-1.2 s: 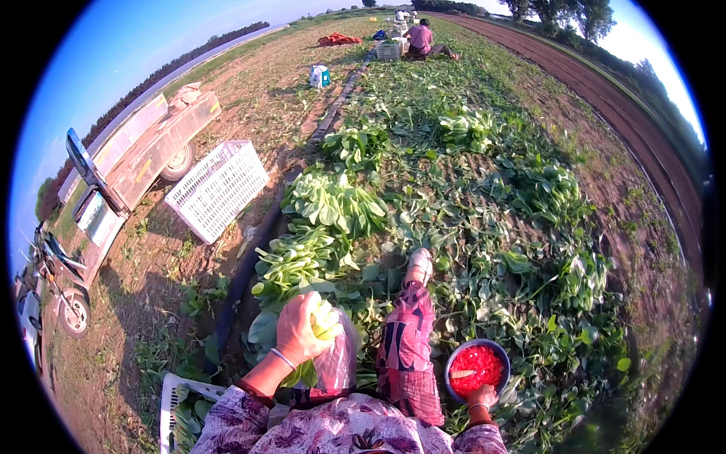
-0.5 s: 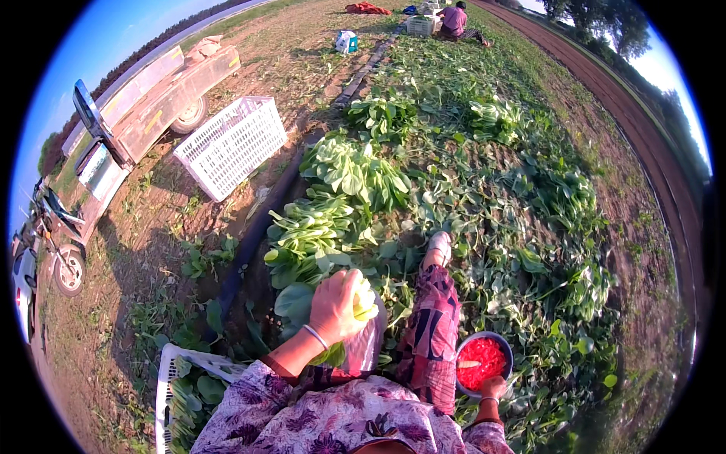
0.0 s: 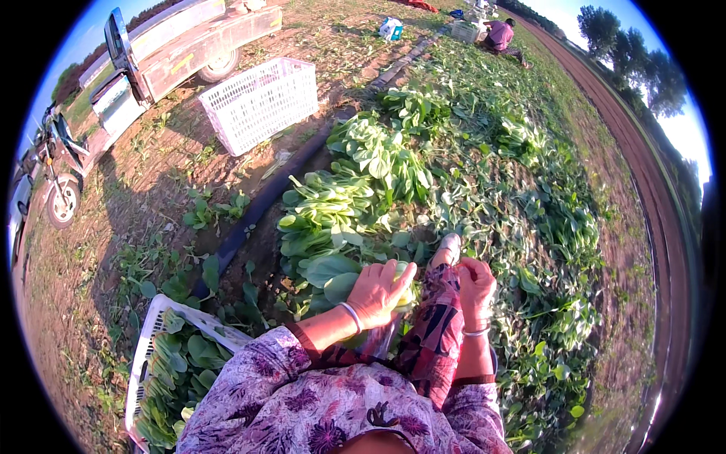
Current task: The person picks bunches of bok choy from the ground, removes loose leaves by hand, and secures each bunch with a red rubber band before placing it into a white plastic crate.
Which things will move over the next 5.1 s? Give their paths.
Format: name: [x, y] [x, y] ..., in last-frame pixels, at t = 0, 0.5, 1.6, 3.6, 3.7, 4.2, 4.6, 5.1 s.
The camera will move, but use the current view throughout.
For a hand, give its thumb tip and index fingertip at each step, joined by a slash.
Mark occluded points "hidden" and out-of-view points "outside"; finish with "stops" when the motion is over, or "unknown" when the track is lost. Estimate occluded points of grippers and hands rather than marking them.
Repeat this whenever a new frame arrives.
bunch of bok choy: [369, 288] [360, 284] [363, 283] [364, 280] [369, 281] [360, 282] [365, 282] [352, 283]
red rubber band: hidden hidden hidden [411, 261] [408, 252] [422, 277] hidden hidden
left hand: [395, 306]/[412, 264] [394, 309]/[405, 263] [391, 294]/[395, 261] [390, 306]/[405, 269] [393, 303]/[405, 268] [388, 303]/[401, 270] [388, 298]/[398, 272] [371, 298]/[382, 260]
right hand: [462, 270]/[462, 264] [409, 266]/[405, 258] [387, 302]/[391, 288] [419, 261]/[423, 255] [418, 245]/[421, 240] [440, 297]/[438, 292] [396, 319]/[408, 283] [375, 305]/[380, 257]

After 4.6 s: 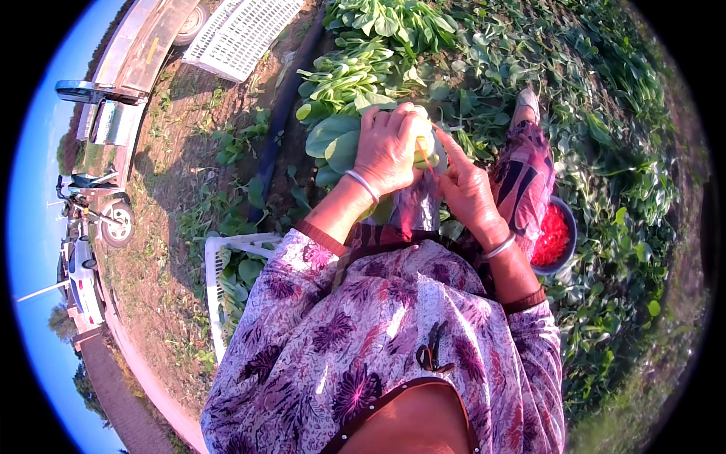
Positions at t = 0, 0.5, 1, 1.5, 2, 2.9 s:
bunch of bok choy: [386, 145] [366, 151] [360, 149] [362, 149] [367, 146] [379, 146]
left hand: [422, 158]/[420, 123] [399, 163]/[391, 114] [402, 159]/[385, 108] [406, 159]/[388, 109] [407, 156]/[388, 107] [416, 150]/[385, 105]
right hand: [436, 182]/[439, 134] [406, 169]/[398, 112] [408, 162]/[395, 102] [414, 162]/[397, 104] [413, 165]/[394, 118] [430, 154]/[432, 137]

